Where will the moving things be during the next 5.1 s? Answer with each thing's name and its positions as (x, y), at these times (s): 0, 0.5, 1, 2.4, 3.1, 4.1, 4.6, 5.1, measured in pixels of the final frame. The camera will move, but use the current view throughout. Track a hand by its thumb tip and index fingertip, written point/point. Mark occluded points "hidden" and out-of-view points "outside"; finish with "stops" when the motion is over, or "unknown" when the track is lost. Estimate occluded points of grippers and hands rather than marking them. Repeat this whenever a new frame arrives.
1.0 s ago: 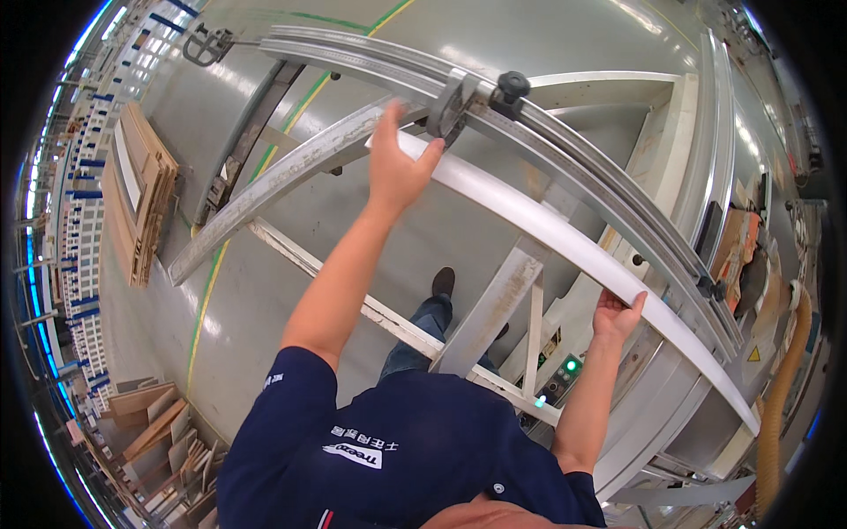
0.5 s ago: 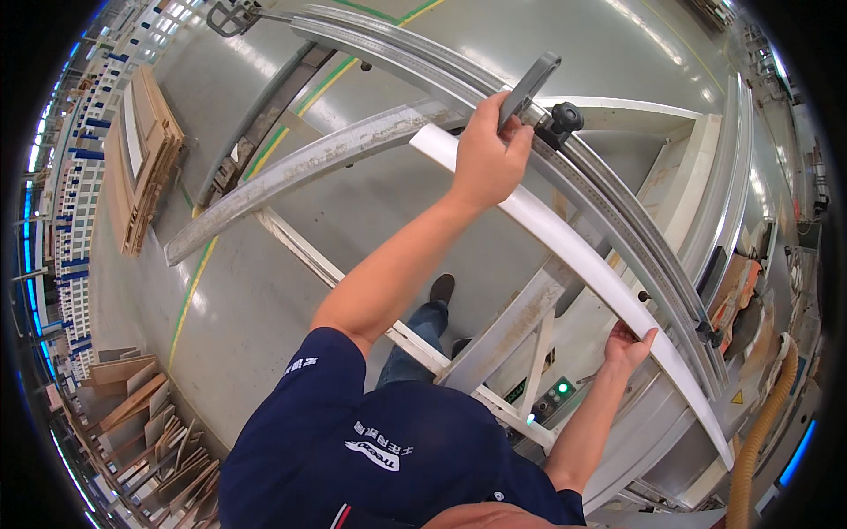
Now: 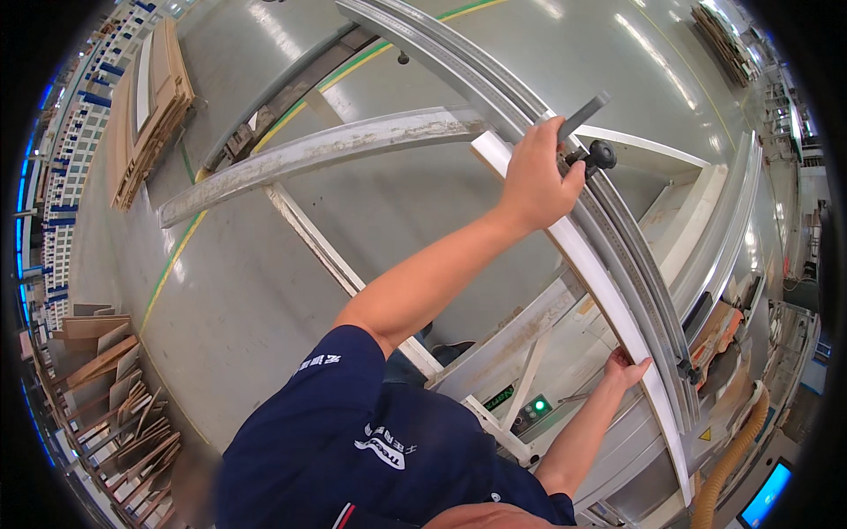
long white board strip: (602, 291) (612, 306) (627, 322) (652, 348) (656, 346) (652, 332) (657, 352) (669, 371)
grey metal flip stop: (580, 119) (595, 93) stops
sliding saw table with aluminium fence: (606, 410) (606, 410) (606, 410) (613, 419) (622, 408) (624, 418) (632, 412) (642, 404)
left hand: (581, 164)/(563, 118) (522, 90)/(509, 78) (491, 116)/(486, 109) (617, 303)/(660, 278) (631, 315)/(666, 289) (631, 314)/(666, 289) (619, 284)/(664, 261) (614, 280)/(662, 258)
right hand: (651, 358)/(642, 342) (650, 360)/(644, 343) (649, 338)/(640, 326) (604, 460)/(603, 456) (593, 466)/(589, 467) (587, 465)/(582, 468) (641, 494)/(645, 494) (677, 450)/(690, 446)

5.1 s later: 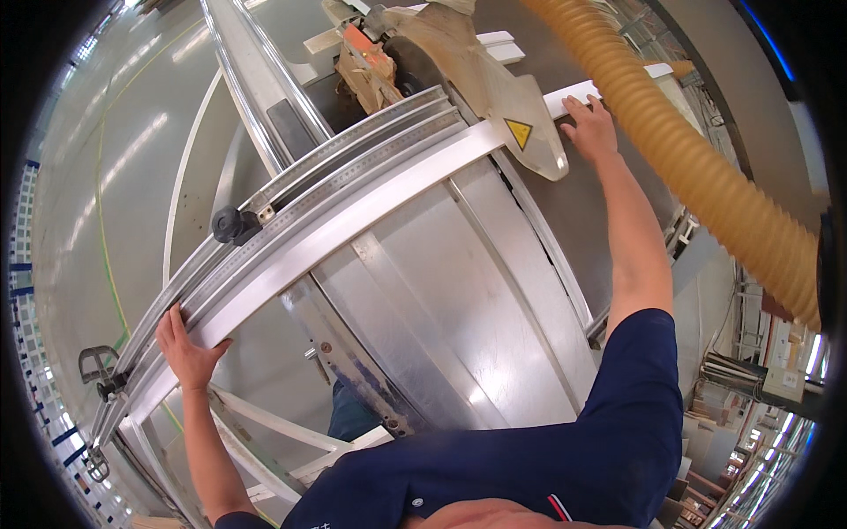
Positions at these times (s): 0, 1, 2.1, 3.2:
long white board strip: (337, 230) (324, 233) (278, 263) (324, 453)
sliding saw table with aluminium fence: (357, 317) (363, 318) (351, 332) (362, 354)
white board offcut: hidden (596, 95) (621, 167) (416, 350)
left hand: (217, 343)/(173, 303) (215, 343)/(170, 304) (216, 336)/(172, 298) (268, 473)/(267, 446)
right hand: (567, 125)/(566, 100) (559, 118)/(557, 99) (595, 191)/(623, 188) (318, 426)/(317, 414)

